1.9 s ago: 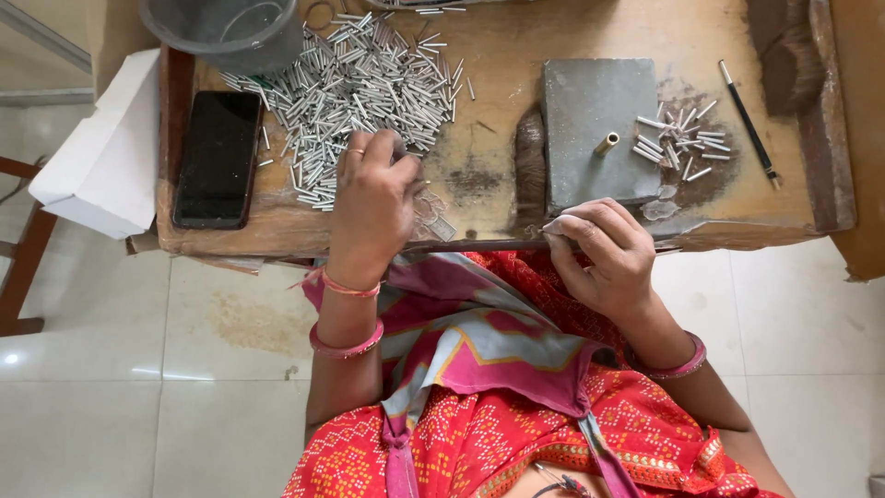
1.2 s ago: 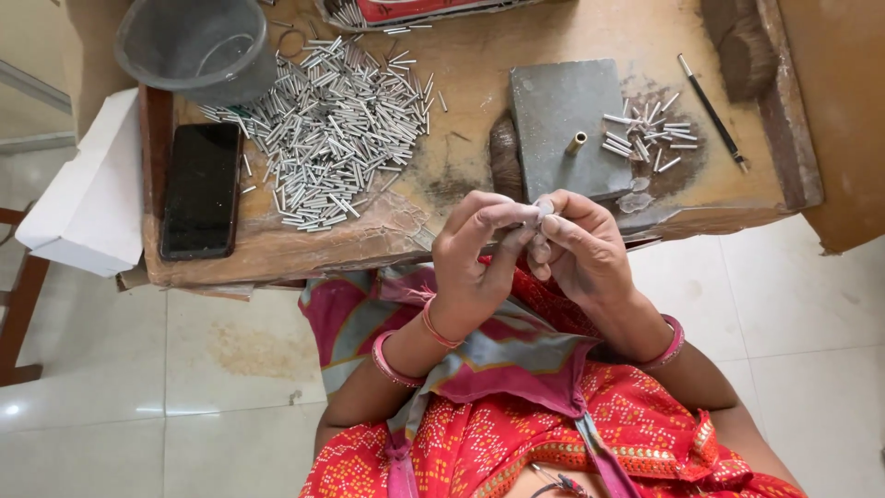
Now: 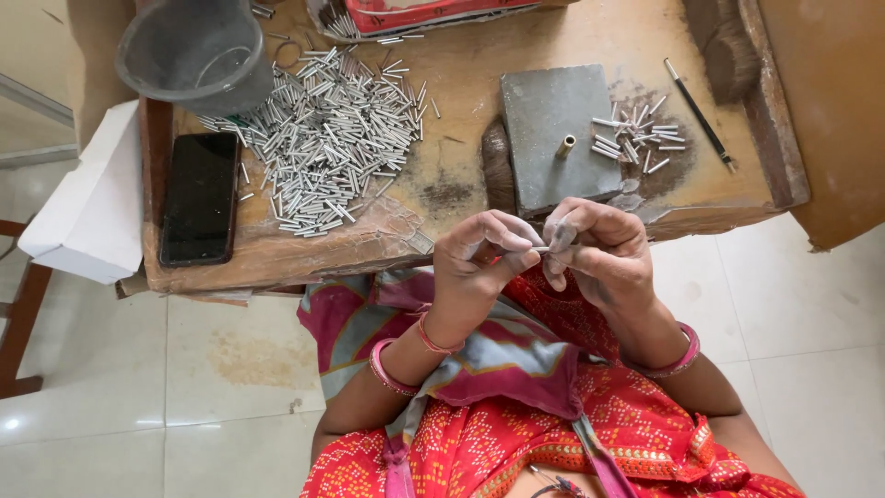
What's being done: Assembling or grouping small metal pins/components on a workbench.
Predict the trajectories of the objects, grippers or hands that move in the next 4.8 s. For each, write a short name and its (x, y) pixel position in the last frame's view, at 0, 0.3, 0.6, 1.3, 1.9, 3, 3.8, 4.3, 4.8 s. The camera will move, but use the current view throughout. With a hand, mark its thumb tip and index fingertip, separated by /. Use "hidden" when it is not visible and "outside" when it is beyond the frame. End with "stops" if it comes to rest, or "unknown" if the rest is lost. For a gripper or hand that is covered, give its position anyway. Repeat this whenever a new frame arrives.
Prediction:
left hand: (535, 257)/(519, 253) (533, 255)/(519, 250) (529, 253)/(513, 249) (532, 258)/(524, 251) (539, 260)/(524, 254) (538, 245)/(529, 249) (527, 214)/(490, 151) (479, 208)/(463, 144) (480, 186)/(478, 163)
right hand: (566, 251)/(564, 248) (560, 251)/(557, 247) (555, 249)/(557, 245) (547, 258)/(555, 226) (557, 258)/(572, 245) (548, 251)/(555, 241) (630, 149)/(639, 146) (494, 173)/(491, 155) (495, 183)/(499, 172)

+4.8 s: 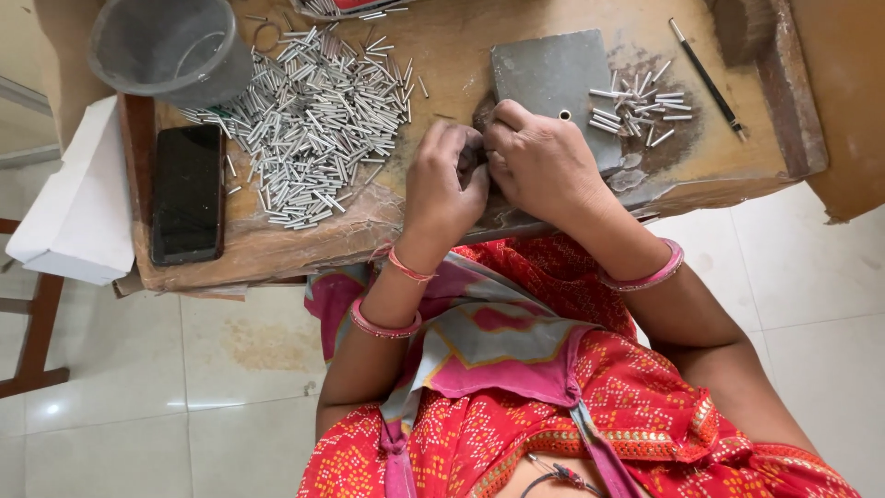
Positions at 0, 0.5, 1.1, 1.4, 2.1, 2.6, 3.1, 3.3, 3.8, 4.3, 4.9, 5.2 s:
left hand: (478, 165)/(476, 139) (516, 198)/(515, 150) (526, 218)/(522, 213) (532, 232)/(536, 225) (489, 210)/(483, 213) (508, 228)/(497, 198) (510, 218)/(482, 178) (536, 243)/(468, 178) (539, 230)/(485, 152) (444, 257)/(457, 218) (457, 179)/(453, 166) (482, 204)/(486, 195)
right hand: (494, 161)/(499, 149) (553, 185)/(551, 178) (544, 234)/(556, 206) (553, 229)/(566, 224) (514, 238)/(517, 202) (565, 212)/(570, 204) (590, 205)/(594, 197) (589, 201)/(595, 192) (590, 203)/(594, 194) (585, 204)/(595, 196) (592, 198)/(601, 188) (582, 189)/(587, 183)

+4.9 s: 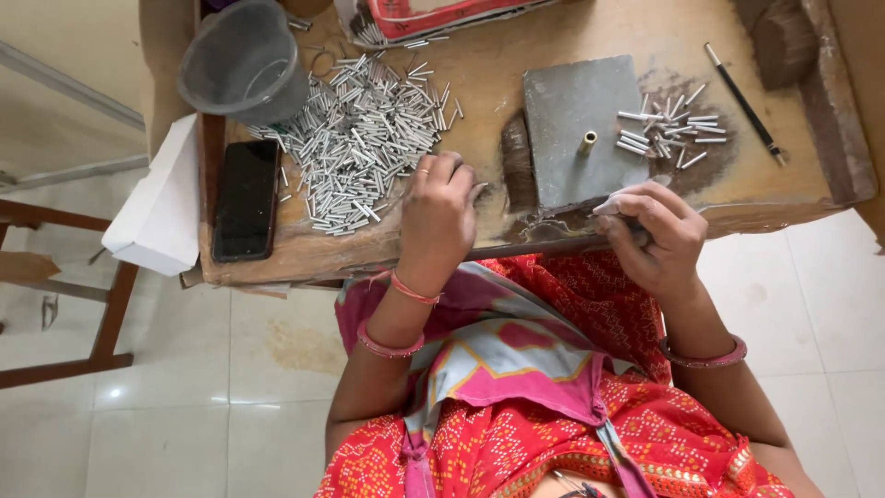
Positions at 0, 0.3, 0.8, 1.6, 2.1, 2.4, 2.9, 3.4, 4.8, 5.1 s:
small silver metal tube: hidden hidden hidden (563, 229) (570, 240) (568, 236) (572, 241) (569, 235) (577, 245) hidden
left hand: (477, 193)/(473, 182) (499, 216)/(502, 206) (542, 223)/(545, 212) (556, 238)/(551, 233) (564, 247)/(547, 242) (561, 244)/(544, 239) (568, 249)/(552, 241) (564, 242)/(550, 238) (571, 248)/(563, 245) (573, 248)/(564, 252)
right hand: (604, 211)/(612, 202) (594, 203)/(599, 197) (571, 211)/(561, 210) (597, 240)/(587, 231) (593, 238)/(591, 236) (601, 229)/(602, 224) (599, 241)/(595, 235) (590, 240)/(592, 235) (590, 250)/(605, 238) (585, 255)/(602, 251)

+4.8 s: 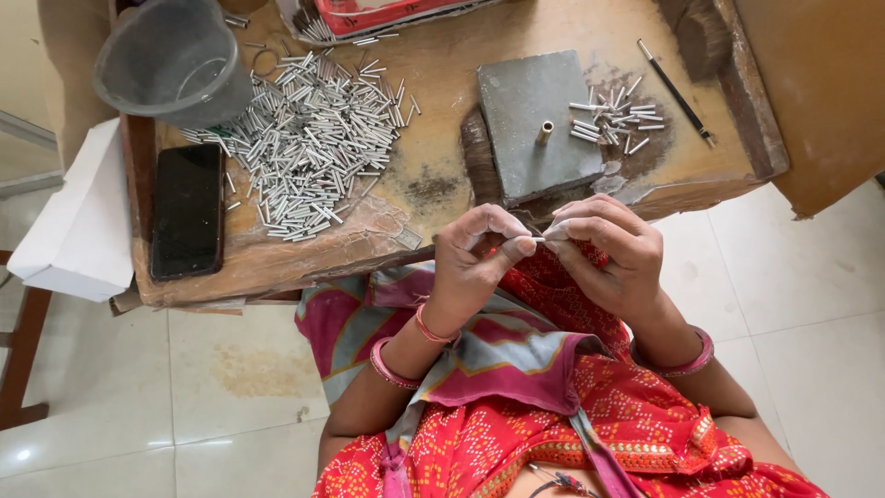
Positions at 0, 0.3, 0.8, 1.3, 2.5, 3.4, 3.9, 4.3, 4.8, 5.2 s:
left hand: (531, 243)/(522, 240) (533, 242)/(524, 247) (533, 246)/(525, 249) (539, 252)/(526, 255) (479, 162)/(470, 137) (432, 119)/(458, 112) (462, 181)/(461, 157) (469, 185)/(468, 176) (509, 210)/(510, 191) (506, 208)/(502, 212)
right hand: (549, 243)/(563, 231) (545, 249)/(562, 244) (544, 254)/(557, 248) (546, 253)/(556, 242) (545, 178)/(555, 166) (477, 173)/(471, 159) (485, 175)/(482, 167) (488, 176)/(488, 159) (528, 203)/(518, 198) (512, 222)/(518, 200)

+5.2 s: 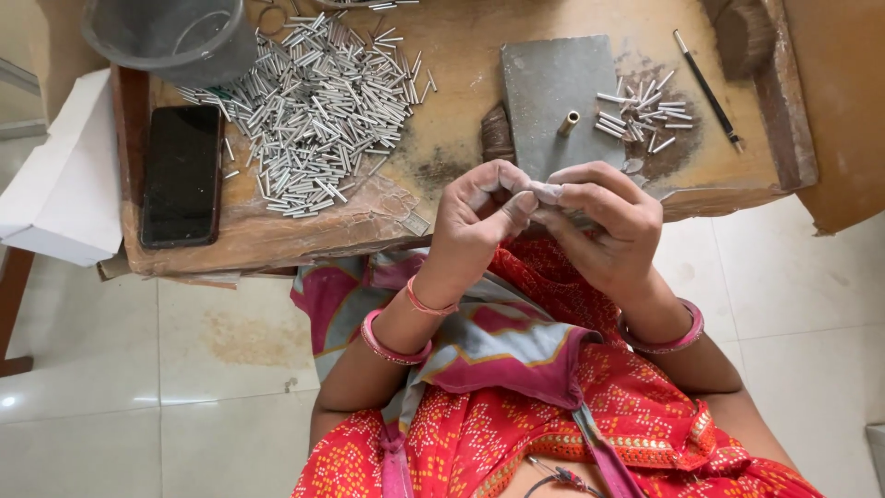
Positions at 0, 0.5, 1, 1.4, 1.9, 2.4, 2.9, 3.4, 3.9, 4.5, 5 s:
left hand: (531, 195)/(527, 199) (393, 149)/(391, 143) (454, 165)/(461, 154) (556, 193)/(562, 181) (556, 221)/(564, 199) (563, 218)/(551, 209) (566, 222)/(550, 215) (564, 221)/(550, 214) (567, 221)/(558, 215) (572, 229)/(558, 223) (572, 233)/(559, 235)
right hand: (539, 211)/(549, 189) (552, 201)/(551, 195) (555, 200)/(557, 196) (589, 184)/(578, 185) (582, 217)/(565, 204) (606, 213)/(604, 209) (591, 216)/(595, 208) (575, 227)/(595, 174) (589, 224)/(600, 199) (589, 225)/(603, 221) (583, 237)/(594, 233)

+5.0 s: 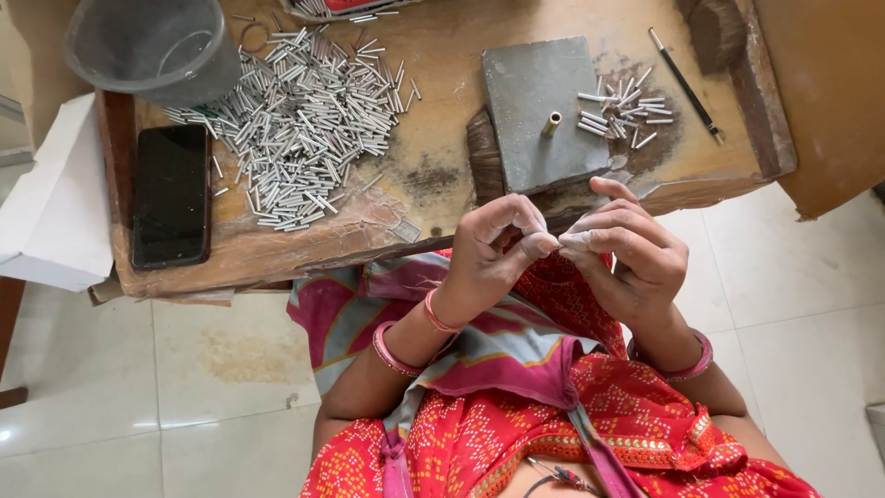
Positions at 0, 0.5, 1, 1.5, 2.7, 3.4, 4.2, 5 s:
left hand: (553, 240)/(541, 243) (552, 247)/(537, 245) (552, 248)/(538, 251) (551, 257)/(536, 254) (500, 214)/(486, 158) (472, 203)/(479, 176) (491, 206)/(492, 190) (518, 247)/(534, 218)
right hand: (564, 244)/(574, 239) (558, 250)/(571, 244) (560, 249)/(573, 243) (563, 257)/(569, 248) (608, 154)/(620, 142) (495, 205)/(495, 187) (516, 236)/(514, 226) (547, 239)/(541, 229)

